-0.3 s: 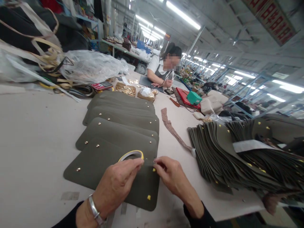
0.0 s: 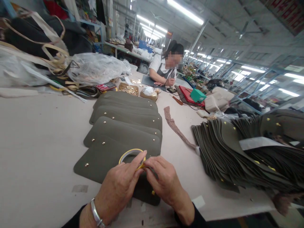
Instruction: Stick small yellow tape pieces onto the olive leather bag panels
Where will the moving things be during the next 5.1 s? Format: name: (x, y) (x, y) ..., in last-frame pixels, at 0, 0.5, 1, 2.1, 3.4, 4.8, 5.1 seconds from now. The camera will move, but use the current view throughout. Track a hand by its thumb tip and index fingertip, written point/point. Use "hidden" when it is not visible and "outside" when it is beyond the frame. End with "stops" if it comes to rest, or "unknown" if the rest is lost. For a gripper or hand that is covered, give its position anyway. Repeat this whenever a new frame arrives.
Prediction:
yellow tape roll: (132, 160) (128, 164) (127, 148) (128, 155) (140, 153) (139, 150) (136, 154)
olive leather panel: (115, 170) (115, 170) (118, 167) (104, 188) stops
olive leather panel: (121, 134) (121, 134) (121, 134) (120, 143) (117, 147) stops
left hand: (140, 169)/(146, 153) (137, 173)/(141, 178) (135, 157)/(138, 158) (134, 169)/(137, 170) (141, 154)/(146, 153) (150, 161)/(153, 164) (145, 161)/(148, 162)
right hand: (149, 170)/(142, 167) (149, 173)/(145, 175) (154, 151)/(155, 154) (153, 155)/(152, 157) (159, 159)/(155, 158) (164, 150)/(162, 154) (156, 163)/(152, 157)

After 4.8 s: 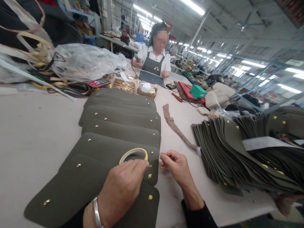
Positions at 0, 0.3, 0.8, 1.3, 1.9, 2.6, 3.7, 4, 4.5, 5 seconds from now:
left hand: (146, 172)/(150, 174) (141, 171)/(145, 171) (143, 173)/(146, 174) (142, 170)/(144, 171) (138, 171)/(140, 173) (138, 172)/(140, 174) (137, 168)/(137, 156) (137, 168)/(138, 156) (139, 166)/(140, 155) (135, 165)/(140, 157)
right hand: (163, 155)/(160, 158) (153, 172)/(149, 166) (153, 170)/(150, 176) (155, 153)/(156, 158) (153, 150)/(154, 156) (152, 151)/(152, 156) (144, 165)/(146, 173) (142, 165)/(144, 172) (145, 164)/(144, 172) (155, 152)/(156, 159)

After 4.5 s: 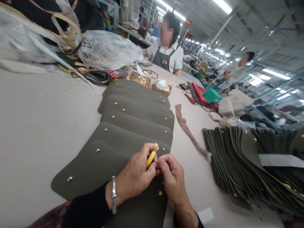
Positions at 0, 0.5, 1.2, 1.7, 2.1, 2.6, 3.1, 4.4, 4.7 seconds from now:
yellow tape roll: (152, 156) (152, 153) (141, 149) (141, 151) (141, 149) (143, 146) (144, 143) hidden (147, 143)
olive leather panel: (123, 141) (123, 141) (123, 141) (123, 141) (123, 141) (123, 141) (121, 145) (124, 151) (124, 151)
left hand: (154, 160)/(157, 150) (150, 158)/(157, 152) (150, 164)/(151, 166) (149, 163)/(152, 165) unknown
right hand: (160, 160)/(158, 167) (170, 150)/(169, 156) (165, 148)/(164, 153) (169, 146)/(169, 143) (165, 150)/(161, 151) unknown

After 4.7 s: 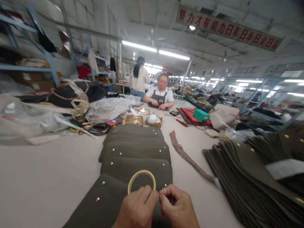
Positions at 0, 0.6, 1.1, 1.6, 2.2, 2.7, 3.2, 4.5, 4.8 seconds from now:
yellow tape roll: (142, 184) (143, 186) (142, 186) (140, 186) (147, 184) (147, 187) (149, 180) (144, 186) (144, 184)
olive leather panel: (135, 168) (135, 168) (135, 168) (132, 170) (132, 174) (132, 174) (132, 174) (132, 174) (130, 176)
left hand: (154, 198)/(154, 206) (151, 202)/(153, 204) (150, 202)/(153, 204) (150, 192)/(152, 196) (156, 197)/(161, 191) (154, 203)/(159, 187) (159, 196)/(161, 198) (153, 197)/(155, 201) (152, 194)/(154, 197)
right hand: (158, 200)/(157, 206) (166, 185)/(167, 190) (167, 184)/(164, 182) (166, 184)/(165, 188) (169, 192)/(164, 190) (164, 200)/(159, 203) (166, 189)/(165, 192) (168, 181)/(167, 185) (169, 180)/(167, 186)

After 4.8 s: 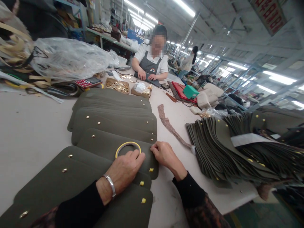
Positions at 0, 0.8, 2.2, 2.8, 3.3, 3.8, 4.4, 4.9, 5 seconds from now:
yellow tape roll: (128, 153) (134, 153) (130, 153) (128, 148) (132, 151) (132, 153) (130, 145) (124, 144) (124, 145)
olive leather panel: (112, 147) (102, 149) stops
olive leather panel: (115, 127) (115, 127) (115, 127) (116, 131) (116, 134) stops
left hand: (136, 161)/(139, 163) (141, 164)/(149, 151) (138, 167)/(139, 170) (135, 157)/(138, 159) (140, 160)/(147, 145) (140, 160)/(143, 163) (137, 156)/(139, 157) (132, 152)/(135, 154) (132, 153)/(134, 155)
right hand: (154, 149)/(152, 153) (150, 164)/(143, 165) (152, 157)/(149, 153) (151, 155)/(149, 159) (149, 160)/(145, 157) (152, 162)/(147, 164) (154, 145)/(153, 148) (154, 145)/(154, 142) (155, 145)/(154, 146)

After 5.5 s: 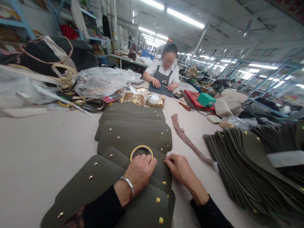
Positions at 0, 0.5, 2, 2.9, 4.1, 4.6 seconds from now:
yellow tape roll: (142, 156) (133, 149) (143, 149) (145, 146) (146, 146) (149, 149)
olive leather panel: (153, 163) (150, 164) (126, 152) stops
olive leather panel: (138, 137) (138, 137) (138, 137) (138, 137) (130, 146) (131, 145)
left hand: (149, 164)/(151, 166) (140, 157)/(144, 157) (153, 155)/(154, 159) (153, 157)/(153, 159) (153, 156)/(158, 153) (156, 160)/(160, 151)
right hand: (167, 159)/(165, 163) (168, 160)/(168, 156) (163, 158)/(158, 159) (162, 149)/(160, 151) (164, 158)/(161, 161) (163, 158)/(159, 160)

